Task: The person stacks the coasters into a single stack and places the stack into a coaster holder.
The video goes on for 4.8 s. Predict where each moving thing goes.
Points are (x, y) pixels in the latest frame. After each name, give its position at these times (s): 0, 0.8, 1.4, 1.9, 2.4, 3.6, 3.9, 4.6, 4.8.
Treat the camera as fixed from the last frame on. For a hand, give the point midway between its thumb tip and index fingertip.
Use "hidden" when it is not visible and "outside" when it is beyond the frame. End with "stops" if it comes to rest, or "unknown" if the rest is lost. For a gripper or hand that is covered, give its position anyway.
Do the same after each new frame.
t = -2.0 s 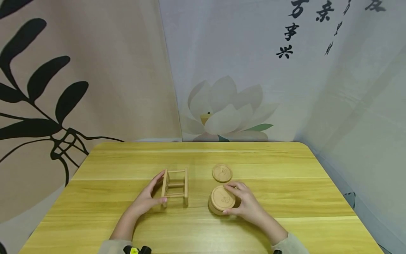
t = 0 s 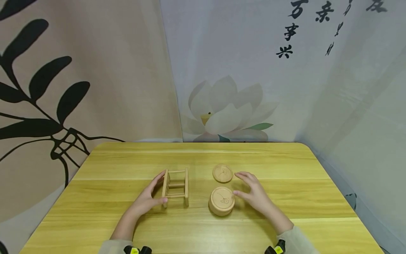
right hand: (230, 182) (228, 175) (224, 173) (222, 173) (220, 174) (219, 173) (221, 172) (224, 171) (226, 172)

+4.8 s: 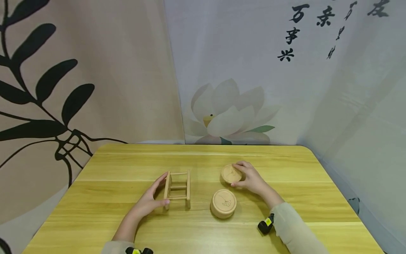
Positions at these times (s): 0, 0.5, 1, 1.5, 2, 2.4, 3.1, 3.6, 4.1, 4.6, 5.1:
round wooden coaster: (232, 174) (233, 175) (234, 175) (235, 176) (233, 181) (231, 186) (229, 195) (227, 197) stops
right hand: (227, 174) (230, 175) (231, 175) (231, 176) (230, 181) (228, 187) (226, 196) (224, 198) (223, 199) stops

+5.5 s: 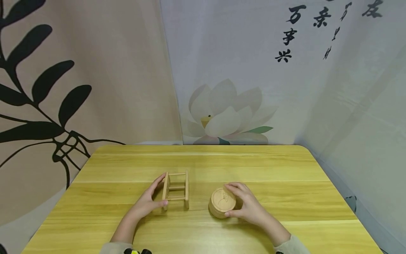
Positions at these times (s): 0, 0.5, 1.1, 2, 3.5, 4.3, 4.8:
left hand: (163, 187) (163, 184) (171, 181) (198, 193) (215, 197) stops

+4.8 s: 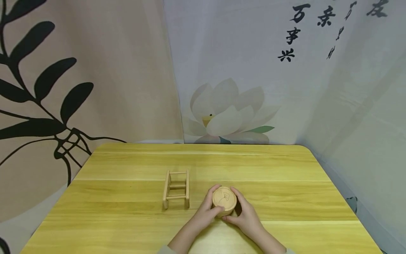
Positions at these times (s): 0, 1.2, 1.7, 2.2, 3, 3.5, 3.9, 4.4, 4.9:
left hand: (218, 195) (218, 196) (216, 194) (216, 191) (216, 189) (217, 189) (219, 187) (219, 190) (221, 194)
right hand: (223, 203) (224, 203) (224, 201) (227, 198) (227, 193) (226, 194) (226, 194) (225, 196) (224, 199)

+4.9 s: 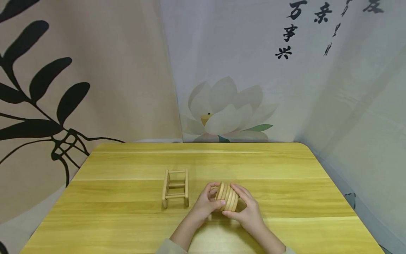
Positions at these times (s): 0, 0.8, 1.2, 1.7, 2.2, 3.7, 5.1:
stack of round wooden coasters: (227, 197) (227, 197) (227, 198) (226, 198) (227, 198) (211, 193) (185, 180)
left hand: (220, 193) (220, 191) (219, 191) (220, 192) (221, 192) (207, 189) (182, 176)
right hand: (223, 198) (223, 198) (222, 199) (221, 200) (221, 200) (207, 197) unknown

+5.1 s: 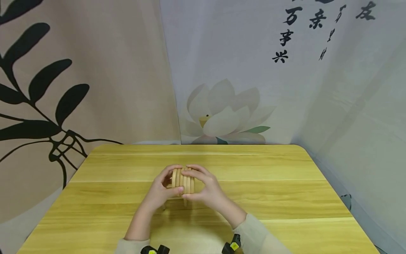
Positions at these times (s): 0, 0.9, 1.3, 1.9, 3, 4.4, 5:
stack of round wooden coasters: (183, 181) (174, 178) (172, 178) (172, 179) (173, 181) (173, 185) (174, 185)
left hand: (180, 177) (170, 173) (168, 173) (166, 173) (168, 175) (169, 178) (167, 174)

